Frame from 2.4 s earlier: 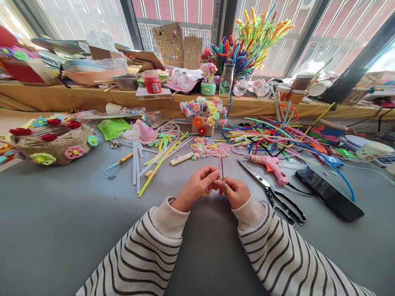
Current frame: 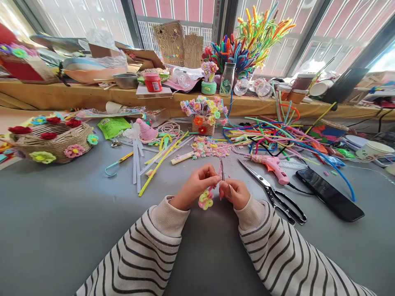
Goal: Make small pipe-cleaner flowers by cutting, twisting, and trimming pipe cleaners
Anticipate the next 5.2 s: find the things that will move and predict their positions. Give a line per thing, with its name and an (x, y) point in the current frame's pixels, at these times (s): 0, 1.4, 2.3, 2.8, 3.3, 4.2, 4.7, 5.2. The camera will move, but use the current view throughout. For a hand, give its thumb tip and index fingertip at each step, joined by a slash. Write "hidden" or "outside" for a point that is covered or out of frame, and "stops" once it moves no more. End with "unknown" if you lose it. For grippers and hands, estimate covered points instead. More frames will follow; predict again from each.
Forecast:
yellow and pink pipe-cleaner flower with pink stem: (210, 190) (212, 183) (214, 186) (218, 177) (218, 170) (210, 170) (207, 167) (205, 166)
left hand: (221, 178)/(213, 181) (219, 173)/(223, 177) (223, 176)/(222, 186) (222, 174)/(222, 186) (218, 172)/(221, 179) (202, 168)/(215, 166) (199, 166)/(209, 161) (201, 166)/(208, 164)
right hand: (221, 182)/(222, 199) (225, 180)/(221, 197) (222, 179)/(226, 194) (226, 177)/(223, 192) (235, 177)/(224, 190) (218, 179)/(219, 182) stops

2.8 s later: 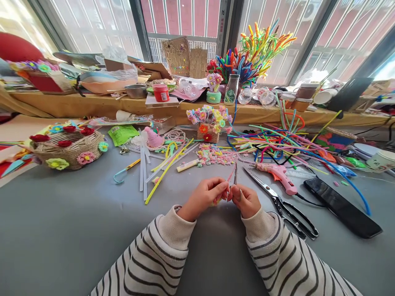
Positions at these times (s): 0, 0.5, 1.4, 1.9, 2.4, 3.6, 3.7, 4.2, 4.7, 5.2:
small silver scissors: (236, 183) (237, 184) (235, 183) (236, 183) (234, 184) (232, 185) (232, 186) (219, 200) (218, 200) (233, 185)
yellow and pink pipe-cleaner flower with pink stem: (225, 186) (224, 179) (216, 178) (213, 175) (212, 175) (209, 164) (207, 163) (204, 159) (201, 158) (214, 167)
left hand: (229, 183)/(229, 195) (224, 181)/(227, 188) (208, 176)/(221, 174) (206, 174)/(216, 169) (207, 174)/(214, 173) (215, 174)/(216, 175) (213, 173)/(214, 174) (207, 170)/(210, 170) (205, 169)/(208, 169) (215, 174)/(218, 178)
right hand: (233, 186)/(229, 201) (242, 186)/(231, 199) (224, 188)/(225, 191) (225, 186)/(227, 187) (224, 187)/(226, 188) (221, 190)/(223, 195) (222, 189)/(222, 198) (213, 216)/(222, 220) (210, 214)/(229, 215) (224, 189)/(225, 202)

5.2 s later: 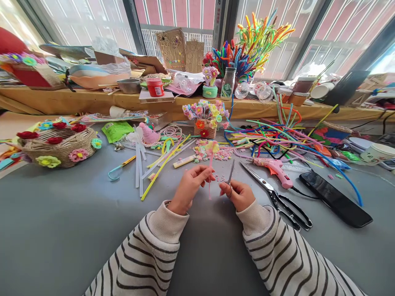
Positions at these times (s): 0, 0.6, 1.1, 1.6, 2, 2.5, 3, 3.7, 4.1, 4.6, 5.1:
small silver scissors: (230, 180) (248, 171) (225, 181) (221, 189) (221, 187) stops
yellow and pink pipe-cleaner flower with pink stem: (210, 163) (236, 174) (219, 154) (228, 159) (225, 158) (221, 156) (218, 155) (220, 159) (220, 154) stops
left hand: (211, 170)/(214, 173) (228, 192)/(228, 196) (215, 174)/(218, 177) (219, 177)/(218, 184) (220, 178)/(218, 184) (218, 176)/(216, 188) (218, 176)/(215, 188) (220, 178)/(215, 189) (219, 177)/(215, 190) (220, 180)/(216, 191) (217, 176)/(216, 186)
right hand: (220, 184)/(222, 196) (238, 170)/(234, 175) (222, 186)/(217, 199) (215, 195)/(216, 204) (214, 193)/(218, 207) (216, 193)/(216, 205) (212, 194)/(224, 205) (216, 192)/(220, 205) (215, 192)/(224, 206) stops

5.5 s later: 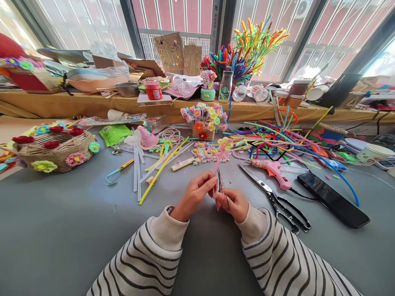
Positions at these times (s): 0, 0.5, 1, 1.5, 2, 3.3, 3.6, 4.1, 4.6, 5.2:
yellow and pink pipe-cleaner flower with pink stem: (219, 160) (219, 158) (219, 159) (219, 162) (218, 161) (219, 168) stops
right hand: (216, 195)/(219, 210) (215, 194)/(221, 206) (212, 195)/(222, 209) (215, 194)/(223, 208) (213, 194)/(223, 208) (220, 188)/(224, 204) (221, 188)/(223, 205) (216, 193)/(223, 206) (221, 190)/(219, 207) (220, 192)/(220, 207)

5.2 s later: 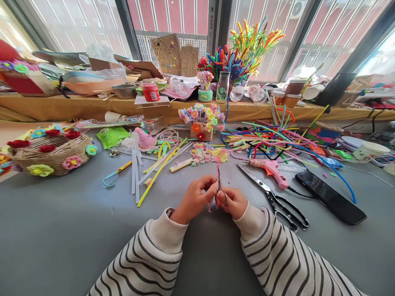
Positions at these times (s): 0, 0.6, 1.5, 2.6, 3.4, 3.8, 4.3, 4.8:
right hand: (218, 192)/(218, 207) (221, 190)/(216, 205) (221, 190)/(217, 204) (218, 190)/(221, 204) (213, 195)/(220, 209) (213, 194)/(221, 207) (212, 197)/(216, 208) (209, 198)/(220, 209)

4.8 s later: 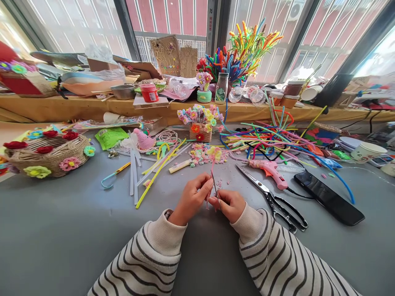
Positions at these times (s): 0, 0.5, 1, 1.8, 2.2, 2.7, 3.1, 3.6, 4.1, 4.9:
small silver scissors: (216, 192) (216, 190) (223, 185) (218, 193) (219, 189) (222, 186) (218, 190) stops
yellow and pink pipe-cleaner flower with pink stem: (213, 167) (214, 167) (224, 165) (220, 165) (216, 160) (223, 163) stops
right hand: (208, 199)/(219, 210) (209, 199)/(219, 211) (217, 191)/(220, 203) (213, 201)/(215, 211) (212, 196)/(225, 208) (217, 193)/(219, 207) (214, 198)/(214, 209) (212, 195)/(221, 209) (217, 197)/(213, 208) (215, 199)/(213, 209)

